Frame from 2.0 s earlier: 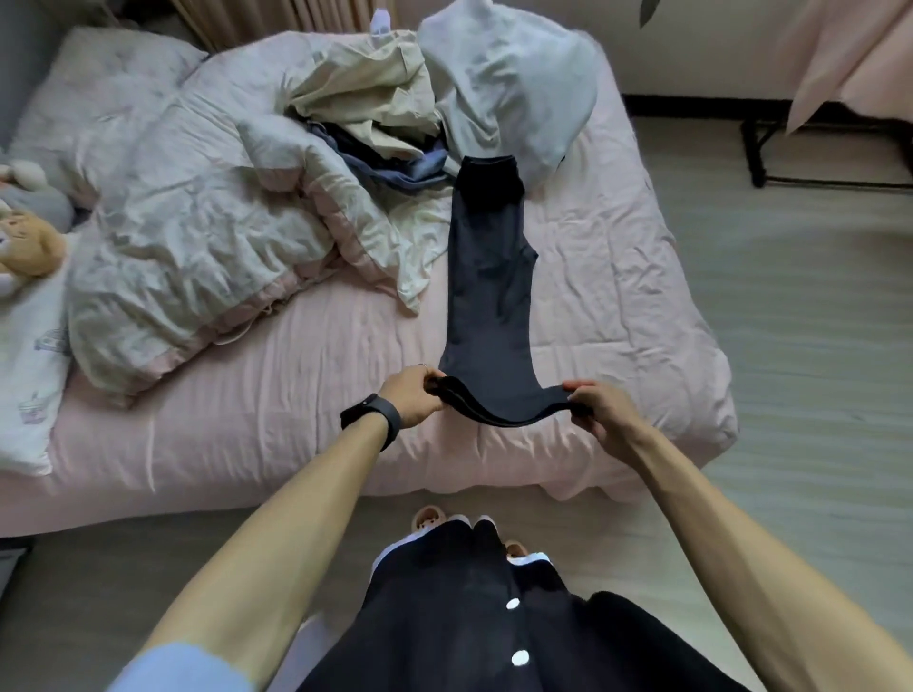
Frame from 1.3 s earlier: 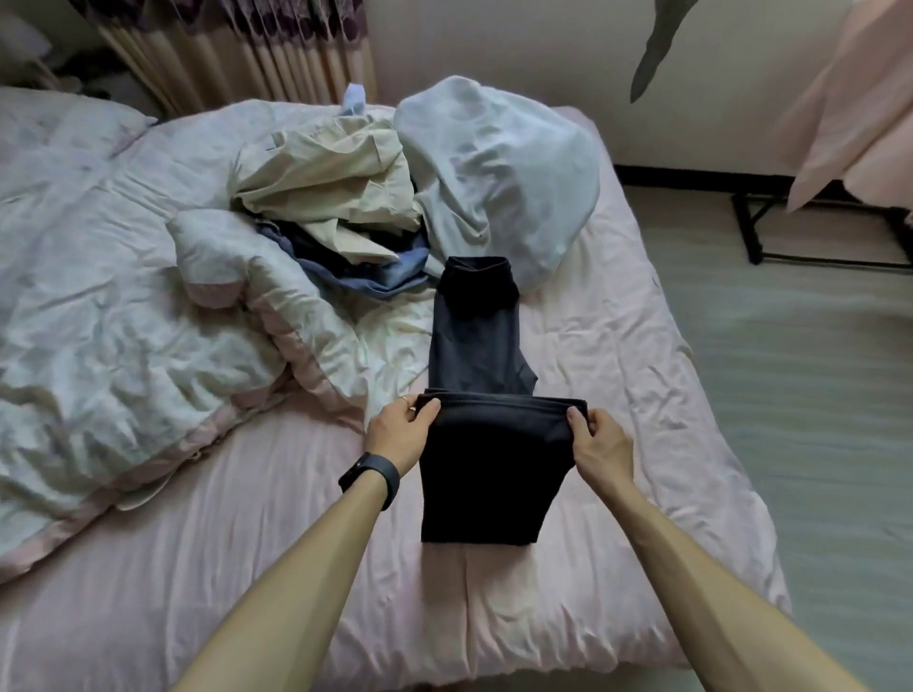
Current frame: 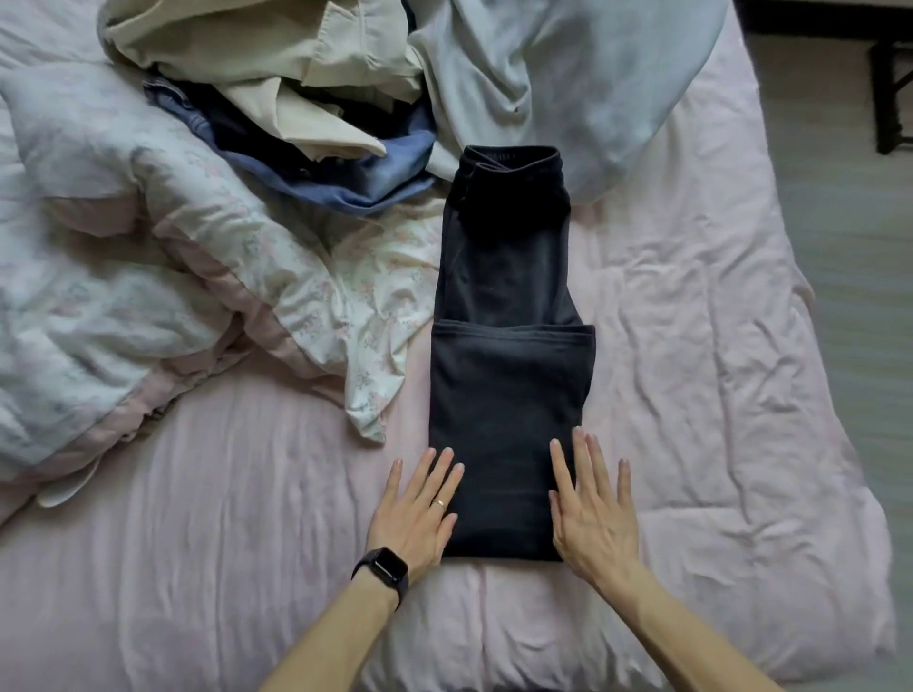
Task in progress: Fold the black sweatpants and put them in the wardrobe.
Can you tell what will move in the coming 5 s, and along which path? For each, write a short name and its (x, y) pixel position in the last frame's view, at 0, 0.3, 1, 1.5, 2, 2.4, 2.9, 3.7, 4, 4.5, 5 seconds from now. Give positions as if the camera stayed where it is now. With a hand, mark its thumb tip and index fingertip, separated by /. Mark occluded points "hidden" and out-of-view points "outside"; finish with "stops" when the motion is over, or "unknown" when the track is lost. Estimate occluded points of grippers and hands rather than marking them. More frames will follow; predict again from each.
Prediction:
black sweatpants: (506, 364) (506, 364) (521, 524) (520, 482) (517, 440) (515, 441) (514, 450) (516, 443) (516, 443) (522, 620) (518, 530)
left hand: (453, 507)/(453, 457) (426, 537)/(451, 495) outside/(454, 673) (440, 523)/(461, 507) (451, 405)/(458, 392) (450, 411)/(455, 398) (446, 451)/(452, 423) (480, 577)/(488, 506) (468, 536)/(487, 495) outside (467, 469)/(459, 444)
right hand: (559, 494)/(565, 445) (574, 562)/(542, 511) outside/(562, 687) (598, 545)/(579, 516) (566, 416)/(560, 393) (566, 418)/(557, 399) (570, 457)/(565, 431) (544, 592)/(536, 519) (571, 569)/(544, 512) outside/(540, 668) (568, 472)/(577, 449)

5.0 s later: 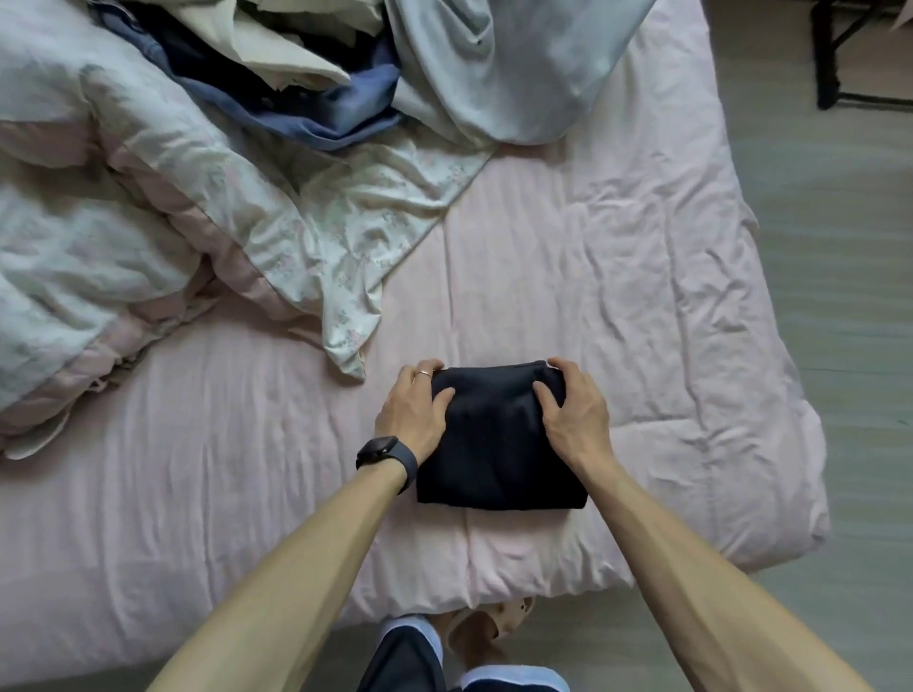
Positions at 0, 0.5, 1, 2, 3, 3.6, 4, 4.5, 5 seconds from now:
left hand: (447, 385)/(438, 364) (490, 442)/(489, 389) (485, 414)/(485, 373) (475, 432)/(466, 370) unknown
right hand: (540, 382)/(548, 363) (512, 439)/(518, 393) (500, 411)/(522, 370) (513, 439)/(525, 377) unknown

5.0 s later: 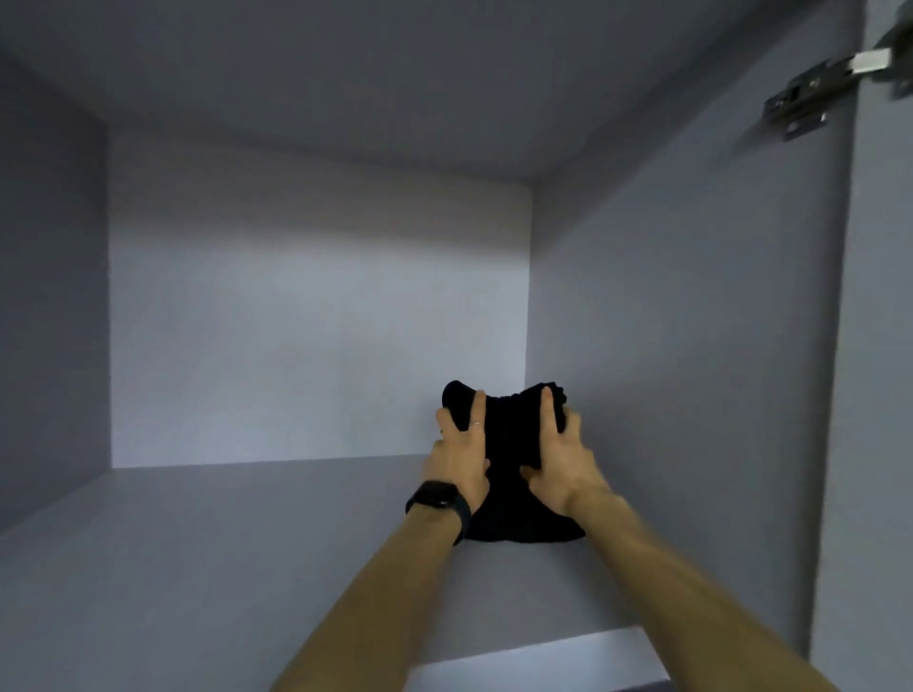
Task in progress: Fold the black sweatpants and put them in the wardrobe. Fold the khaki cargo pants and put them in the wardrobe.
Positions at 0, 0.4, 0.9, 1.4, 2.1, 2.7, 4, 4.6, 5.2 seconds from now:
black sweatpants: (511, 464) (493, 457) (489, 456) (489, 457) (475, 445) (475, 445) hidden hidden hidden
left hand: (475, 458)/(478, 388) (475, 460)/(471, 420) (474, 456)/(454, 420) (485, 462)/(470, 434) (475, 453)/(465, 429) (511, 521)/(515, 510) unknown
right hand: (526, 465)/(548, 385) (507, 468)/(511, 409) (501, 451)/(512, 416) (503, 461)/(504, 434) (492, 450)/(496, 429) (549, 527)/(547, 478) unknown

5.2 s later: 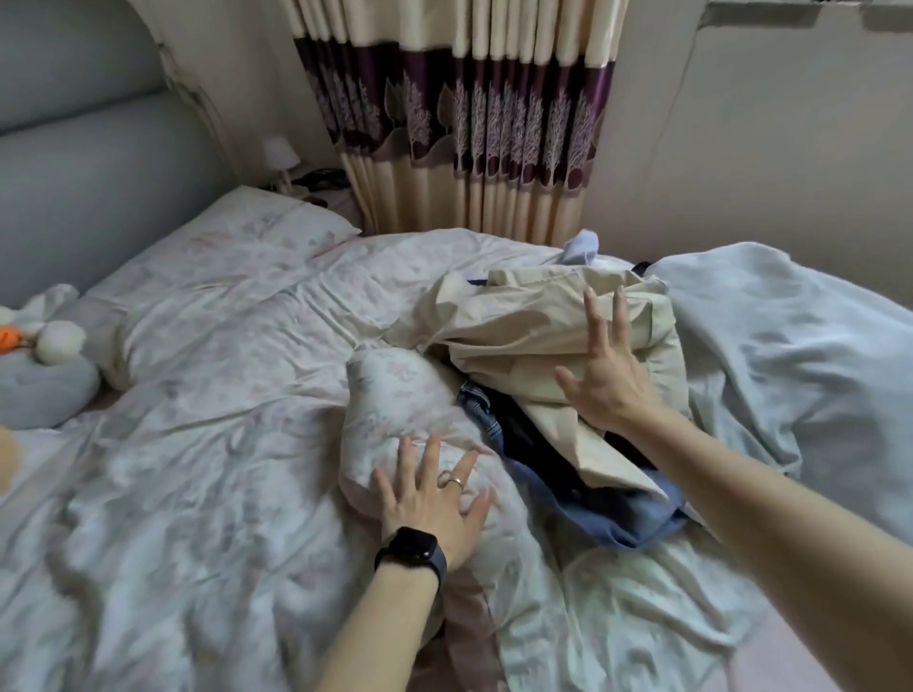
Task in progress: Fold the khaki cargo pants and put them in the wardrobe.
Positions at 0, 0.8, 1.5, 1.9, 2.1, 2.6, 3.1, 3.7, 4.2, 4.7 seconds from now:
khaki cargo pants: (556, 342) (571, 433) outside outside outside outside outside hidden hidden hidden
left hand: (485, 488)/(472, 442) (577, 625)/(610, 495) outside outside outside outside outside unknown
right hand: (557, 374)/(588, 289) (734, 689)/outside unknown

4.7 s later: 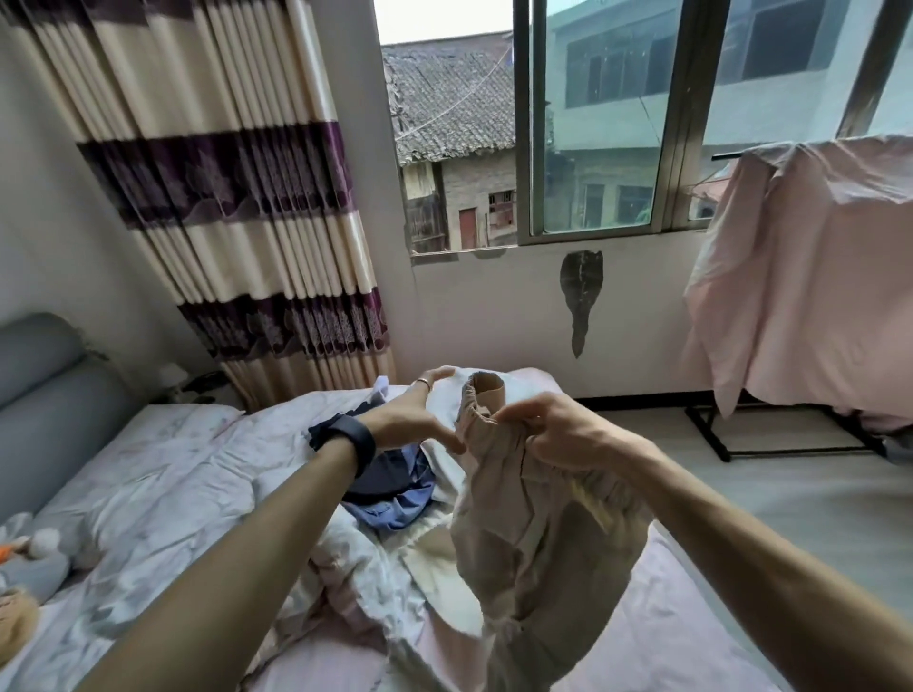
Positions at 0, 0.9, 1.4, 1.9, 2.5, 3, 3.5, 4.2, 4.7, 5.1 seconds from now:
khaki cargo pants: (542, 535) (465, 407) (464, 414) (511, 597) (489, 304) (524, 394) (518, 679) (518, 681) (518, 681) (530, 686)
left hand: (465, 451)/(456, 379) (412, 231)/(372, 225) (372, 277)/(351, 256) (433, 500)/(414, 498) (394, 104)/(389, 83) (420, 367)/(408, 354) outside outside outside outside
right hand: (542, 434)/(488, 417) (580, 312)/(600, 307) (572, 261)/(576, 259) (610, 475)/(609, 476) (617, 76)/(626, 85) (668, 353)/(662, 347) outside outside outside (626, 686)/(641, 682)

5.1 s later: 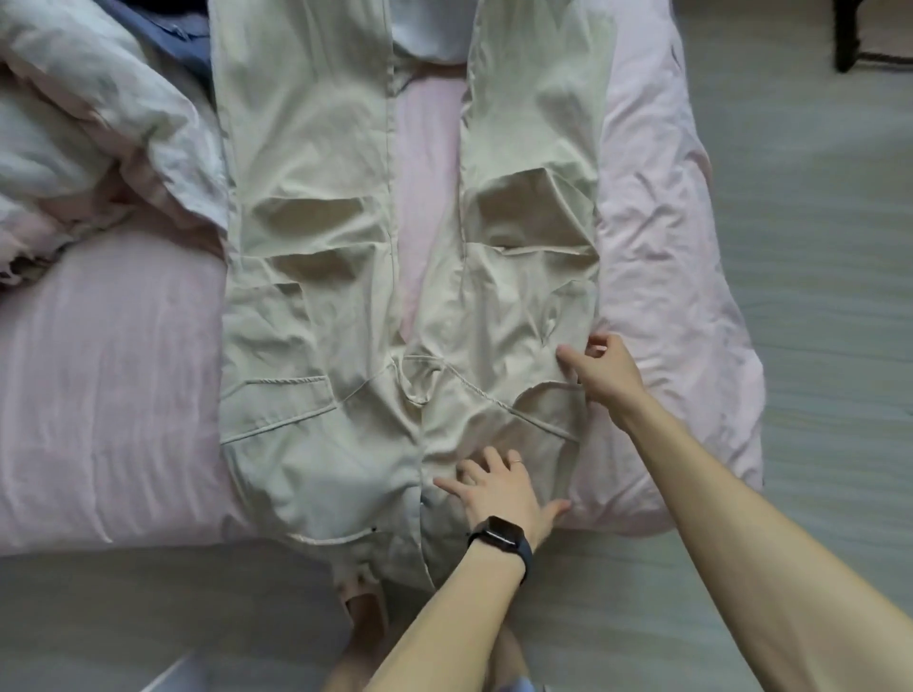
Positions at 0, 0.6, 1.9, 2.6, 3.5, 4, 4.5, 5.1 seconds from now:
khaki cargo pants: (417, 335) (325, 341) (297, 364) (302, 378) (302, 370) (300, 366) (326, 388) (328, 363)
left hand: (566, 500)/(498, 460) (380, 501)/(355, 521) (370, 629)/(295, 545) (382, 631)/(373, 643) (222, 640)/(228, 645) (198, 638)/(202, 636) (239, 661)/(230, 626) (284, 555)/(270, 545)
right hand: (556, 350)/(580, 345) (395, 318)/(404, 269) outside (396, 674)/(387, 654) (357, 654)/(358, 655) (370, 610)/(371, 592) (386, 676)/(416, 645) (402, 527)/(427, 509)

